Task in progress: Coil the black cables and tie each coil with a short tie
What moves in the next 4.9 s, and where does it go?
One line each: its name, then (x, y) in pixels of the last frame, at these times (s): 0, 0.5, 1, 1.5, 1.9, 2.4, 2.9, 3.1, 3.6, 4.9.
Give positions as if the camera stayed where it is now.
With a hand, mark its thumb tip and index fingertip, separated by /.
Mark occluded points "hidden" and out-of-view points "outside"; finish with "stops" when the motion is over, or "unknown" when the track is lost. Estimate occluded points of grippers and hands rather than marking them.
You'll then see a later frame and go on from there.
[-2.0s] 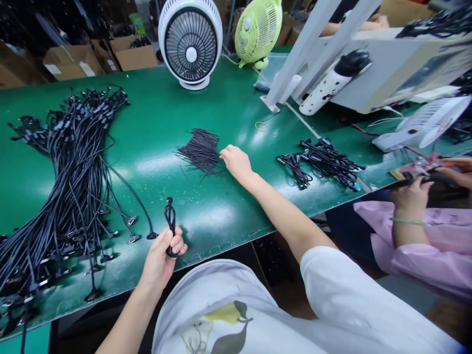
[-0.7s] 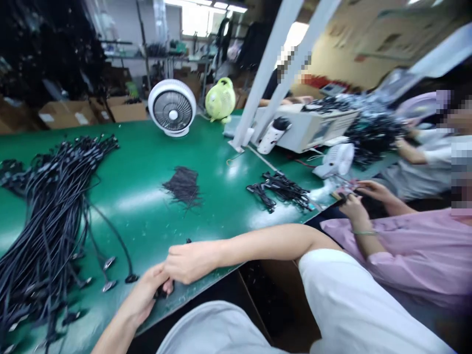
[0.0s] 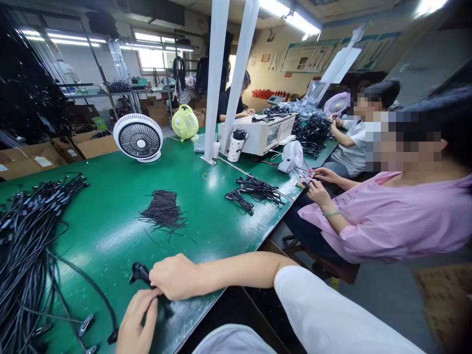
black cable with connectors: (150, 281) (150, 315) (139, 296) (149, 288) (157, 289) (163, 296) (150, 305) (156, 300) (152, 301) (156, 324)
right hand: (152, 287)/(156, 286) (147, 335)/(158, 328) (151, 289)/(155, 293) (152, 286)/(156, 299) (153, 281)/(141, 265) (171, 278)/(154, 280) (161, 287)/(150, 280) (160, 278)/(151, 279) (155, 282)/(154, 283) (166, 317)/(167, 297)

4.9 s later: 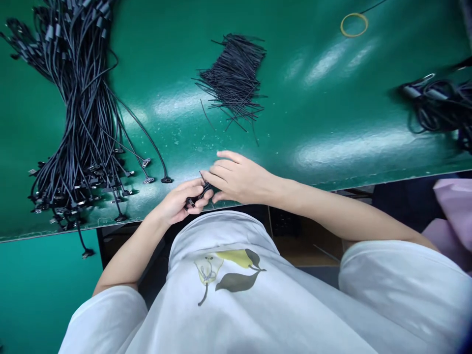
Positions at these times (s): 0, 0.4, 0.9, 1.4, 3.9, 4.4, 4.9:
black cable with connectors: (199, 195) (206, 179) (210, 179) (213, 179) (446, 66) hidden hidden
short black twist tie: (203, 180) (218, 168) hidden hidden hidden hidden hidden
left hand: (206, 189)/(210, 190) (206, 188)/(208, 178) (203, 181)/(209, 177) (210, 179)/(211, 171) unknown
right hand: (209, 195)/(211, 179) (216, 183)/(221, 173) (219, 182)/(217, 160) (223, 184)/(228, 174) (433, 82)/outside (259, 153)/(251, 150) (160, 162)/(144, 157)

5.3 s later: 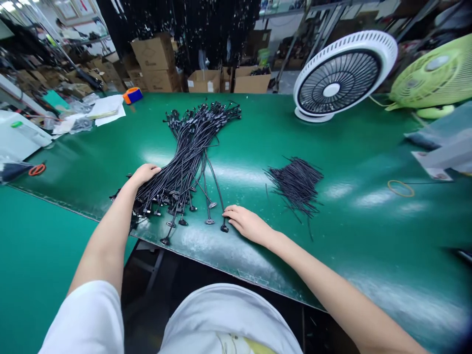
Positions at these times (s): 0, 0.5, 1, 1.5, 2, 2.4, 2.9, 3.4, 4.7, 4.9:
black cable with connectors: hidden hidden (194, 189) (257, 158) (277, 246) (257, 201) (252, 217) (258, 202) (261, 220) (259, 227)
left hand: (161, 169)/(160, 172) (152, 169)/(152, 171) (186, 190)/(187, 187) (159, 194)/(159, 198) (277, 258)/(283, 266) (205, 191)/(214, 201) (237, 202)/(244, 209) (224, 192)/(233, 198) (259, 214)/(257, 230) (255, 222)/(252, 241)
right hand: (230, 219)/(222, 217) (230, 218)/(222, 216) (209, 186)/(206, 169) (403, 131)/(386, 107) (296, 250)/(296, 250) (333, 242)/(320, 235) (287, 276)/(282, 275) (331, 258)/(310, 252) (280, 217)/(267, 224) (280, 220)/(269, 227)

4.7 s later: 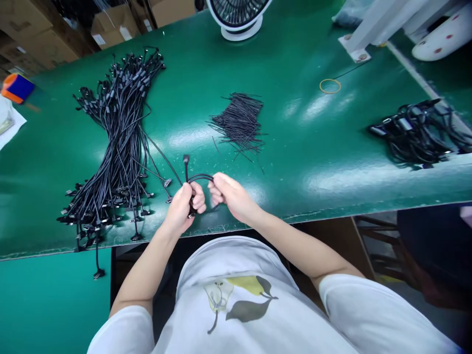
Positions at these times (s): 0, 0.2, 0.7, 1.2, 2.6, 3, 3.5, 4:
black cable with connectors: (199, 183) (202, 190) (209, 202) (214, 212) (223, 221) (219, 234) (212, 186) (213, 190)
short black twist tie: (260, 165) (260, 165) (260, 165) (260, 165) (260, 165) (260, 165) (259, 162) (206, 197)
left hand: (191, 180)/(201, 194) (194, 188)/(204, 203) (212, 205)/(218, 215) (214, 205)/(225, 218) (230, 211)/(226, 224) (231, 223)/(233, 235) (213, 194)/(216, 202) (213, 197)/(218, 196)
right hand: (213, 173)/(210, 182) (213, 175)/(213, 185) (214, 178)/(208, 185) (220, 167)/(200, 175) (230, 213)/(233, 212) (235, 221)/(235, 217) (265, 165)/(264, 167) (218, 204)/(217, 204)

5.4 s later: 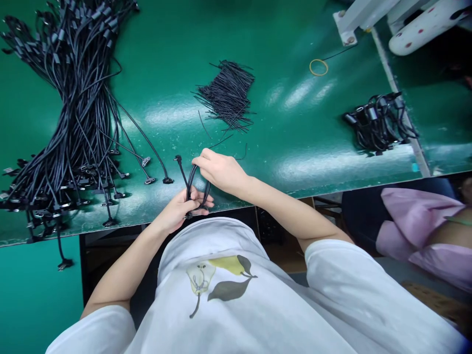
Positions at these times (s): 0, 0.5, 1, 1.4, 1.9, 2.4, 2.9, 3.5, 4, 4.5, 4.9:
black cable with connectors: (195, 188) (199, 188) (200, 187) (201, 185) (207, 180) (209, 185) (215, 180) (213, 175) (201, 166) (197, 170) (199, 186)
short black twist tie: (243, 154) (243, 154) (243, 154) (243, 154) (243, 154) (243, 154) (243, 154) (242, 157) (198, 168) (190, 173) hidden
left hand: (206, 202)/(194, 199) (197, 186)/(194, 205) (194, 177)/(192, 205) (207, 185)/(215, 191) (210, 178)/(211, 194) (211, 178)/(219, 189) (218, 182)/(216, 194) (217, 179)/(220, 177) (204, 171)/(205, 169) (201, 176)/(198, 183) (205, 186)/(201, 190)
right hand: (202, 166)/(194, 166) (200, 170)/(190, 162) (194, 164)/(198, 163) (201, 161)/(196, 161) (195, 159)/(194, 152) (199, 126)/(192, 142) (208, 120)/(193, 141) (238, 160)/(239, 161) (208, 173)/(207, 177) (205, 180)/(200, 180) (203, 187)/(203, 187)

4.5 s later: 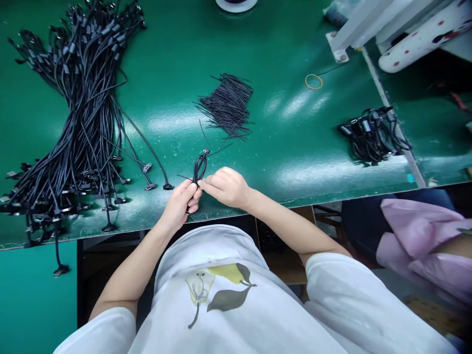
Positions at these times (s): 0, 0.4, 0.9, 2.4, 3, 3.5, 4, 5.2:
black cable with connectors: (198, 177) (199, 192) (205, 189) (200, 177) (205, 182) (187, 169) (190, 175) (213, 176)
short black twist tie: (190, 180) hidden hidden (201, 181) (198, 175) (197, 171) (196, 176) hidden
left hand: (201, 183)/(198, 190) (205, 193)/(200, 197) (211, 191)/(204, 193) (198, 192)/(205, 176) (206, 187)/(216, 182) (193, 169)/(198, 166) (189, 168)/(196, 170) (217, 173)/(220, 179)
right hand: (205, 187)/(200, 187) (203, 194)/(203, 194) (204, 189)/(209, 189) (205, 180)/(206, 187) (211, 160)/(203, 150) (194, 185)/(195, 181) (199, 187)/(198, 188) (216, 158)/(206, 145)

